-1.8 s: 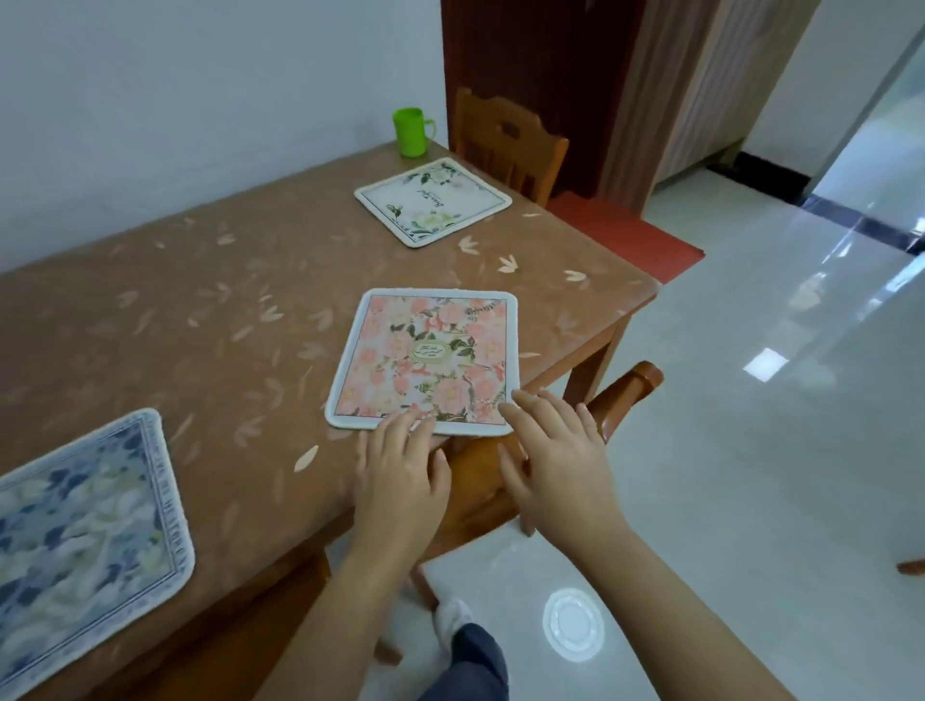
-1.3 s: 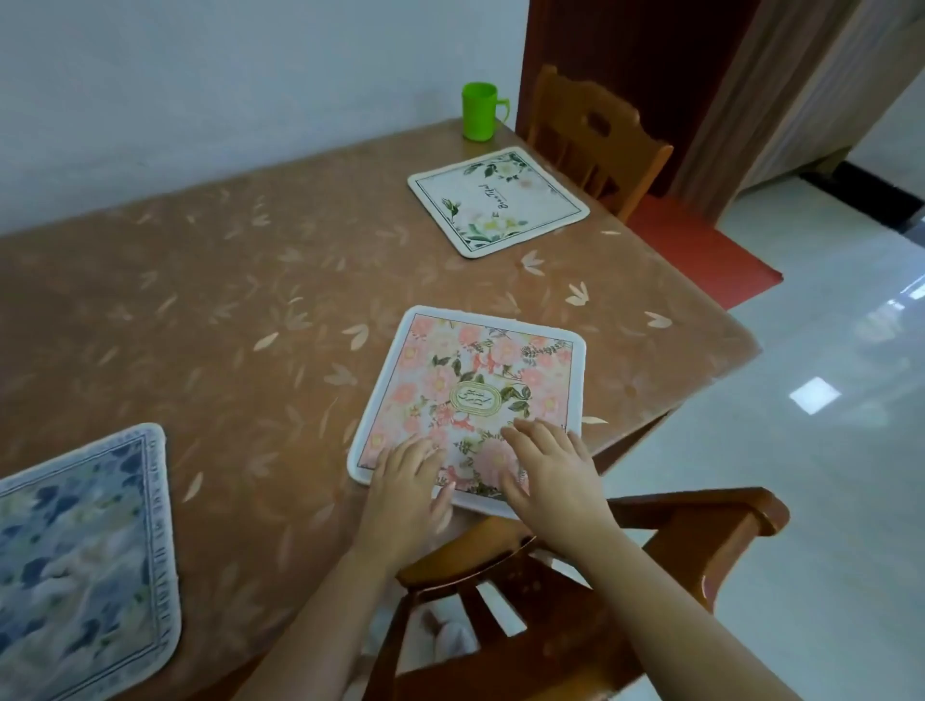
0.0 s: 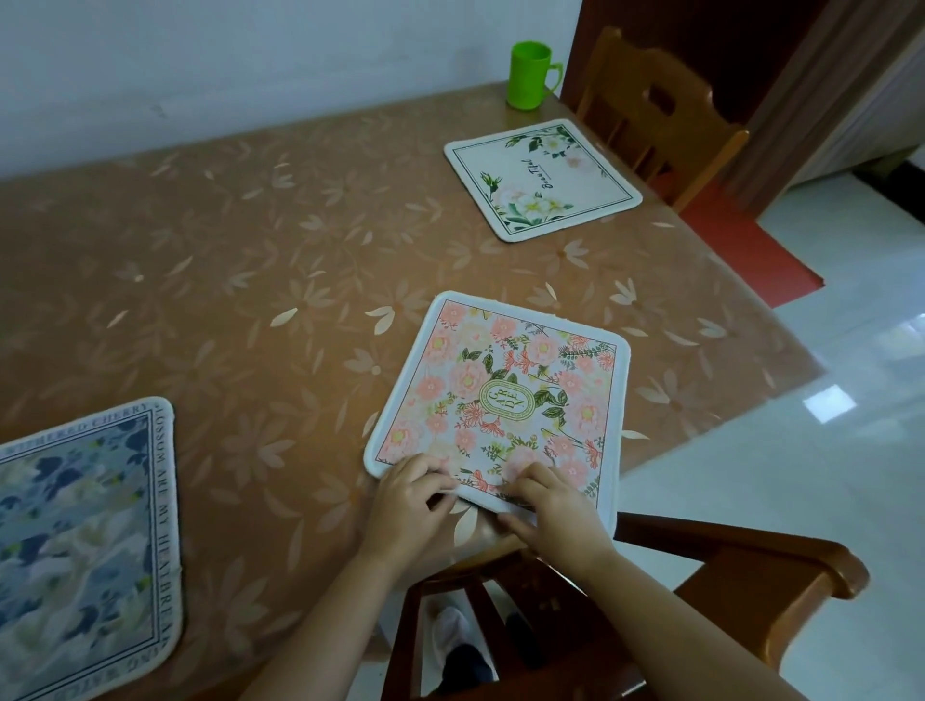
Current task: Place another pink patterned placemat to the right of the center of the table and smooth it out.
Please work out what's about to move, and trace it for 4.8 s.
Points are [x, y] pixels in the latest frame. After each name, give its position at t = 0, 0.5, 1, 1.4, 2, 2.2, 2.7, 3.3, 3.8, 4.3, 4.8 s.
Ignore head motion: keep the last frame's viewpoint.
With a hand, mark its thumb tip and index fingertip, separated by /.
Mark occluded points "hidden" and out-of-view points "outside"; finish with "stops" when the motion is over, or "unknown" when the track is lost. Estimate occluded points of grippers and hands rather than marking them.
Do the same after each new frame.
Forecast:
pink floral placemat: [507, 399] [481, 390] [424, 360] [428, 360] [464, 381] [464, 384] [451, 389] [431, 389] [429, 388] [474, 374] [473, 376]
left hand: [451, 497]/[453, 488] [446, 497]/[441, 493] [451, 463]/[447, 453] [446, 467]/[441, 460] [484, 492]/[479, 489] [490, 490]/[484, 483] [495, 487]/[498, 479] [495, 487]/[492, 482] [498, 486]/[491, 491] [439, 509]/[437, 504] [470, 502]/[464, 500]
right hand: [498, 508]/[501, 481] [494, 496]/[485, 473] [520, 418]/[515, 414] [543, 440]/[535, 425] [580, 450]/[581, 448] [579, 453]/[578, 448] [549, 475]/[554, 465] [511, 473]/[518, 469] [531, 441]/[529, 438] [546, 479]/[531, 459] [595, 439]/[581, 422]

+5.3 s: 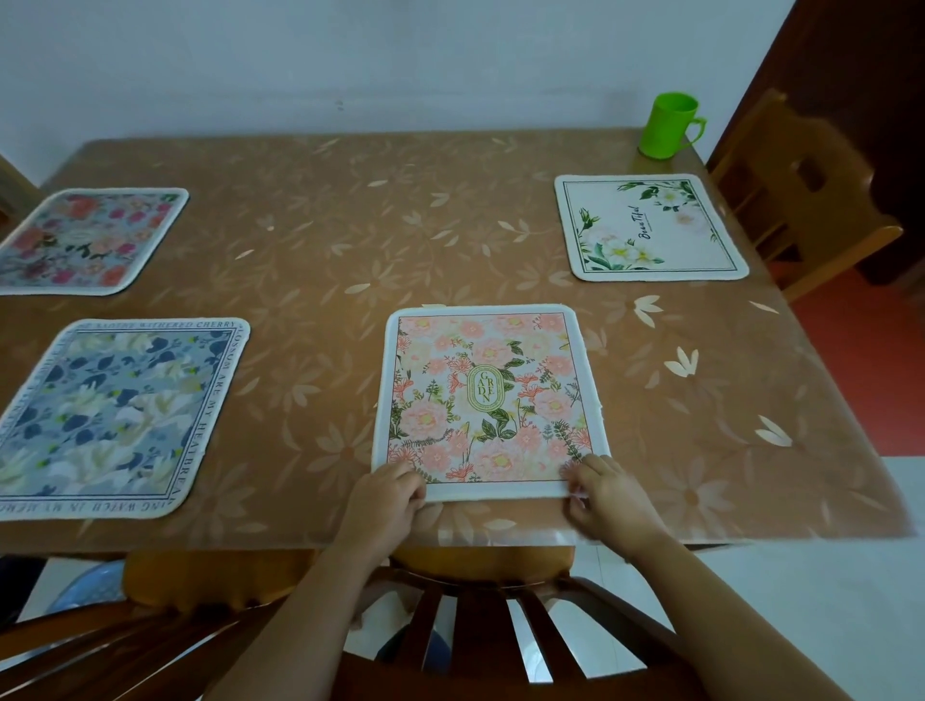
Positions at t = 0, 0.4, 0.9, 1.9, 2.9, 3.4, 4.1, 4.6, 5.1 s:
left hand: [422, 496]/[420, 496] [423, 498]/[421, 496] [424, 496]/[421, 496] [431, 488]/[416, 447] [470, 341]/[461, 311] [455, 379]/[436, 345] [453, 487]/[438, 443] [374, 478]/[376, 444] [69, 670]/[67, 610]
right hand: [575, 497]/[574, 486] [573, 497]/[575, 488] [574, 500]/[572, 488] [571, 500]/[579, 454] [497, 339]/[507, 304] [527, 384]/[555, 349] [511, 461]/[548, 435] [447, 520]/[459, 476] [132, 680]/[160, 618]

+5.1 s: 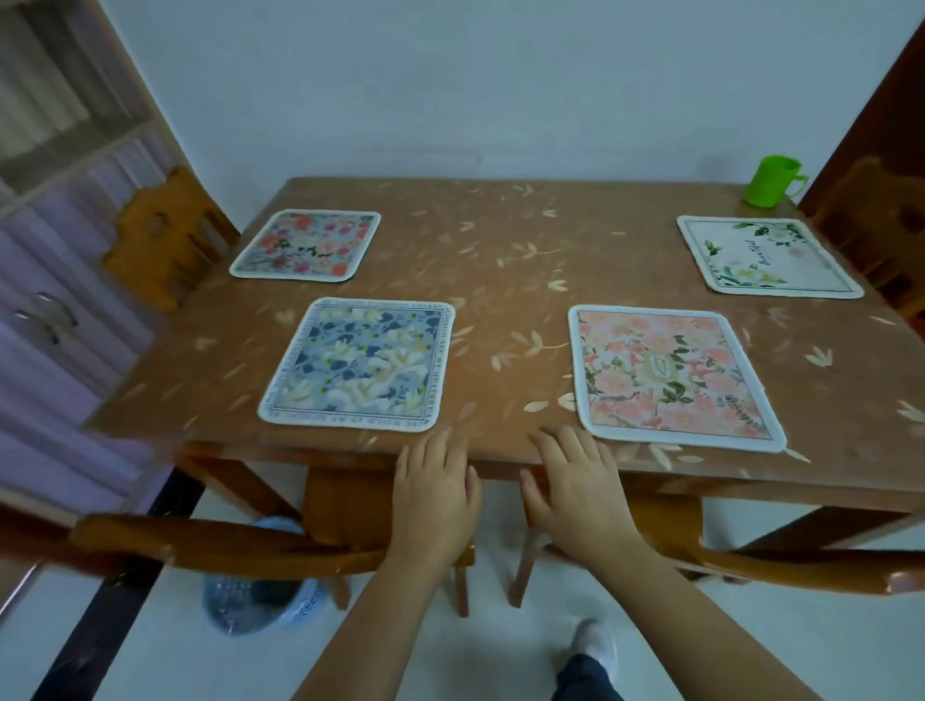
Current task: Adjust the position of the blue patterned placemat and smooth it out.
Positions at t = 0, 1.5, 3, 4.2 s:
blue floral placemat: [364, 358] [364, 358] [390, 358] [390, 351]
left hand: [468, 475]/[463, 438] [359, 441]/[355, 415] [349, 434]/[348, 422] [336, 430]/[336, 423]
right hand: [525, 477]/[536, 442] [384, 438]/[396, 411] [433, 426]/[441, 420] [437, 428]/[443, 425]

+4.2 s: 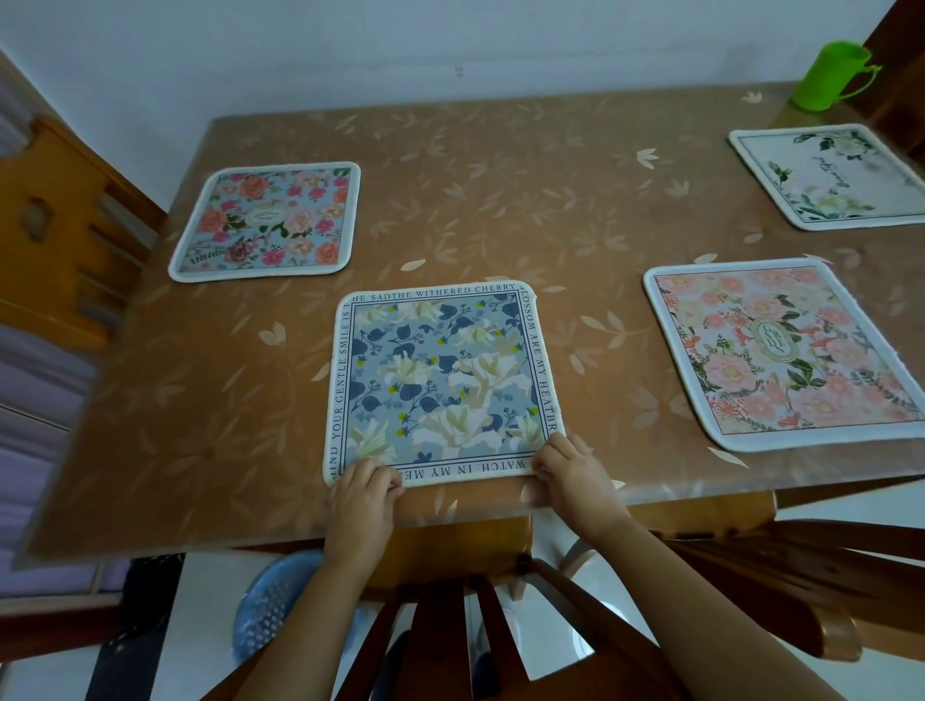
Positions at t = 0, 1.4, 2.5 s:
left hand: [396, 498]/[397, 494] [433, 374]/[422, 334] [434, 445]/[415, 414]
right hand: [532, 475]/[537, 468] [443, 373]/[441, 326] [485, 437]/[492, 392]

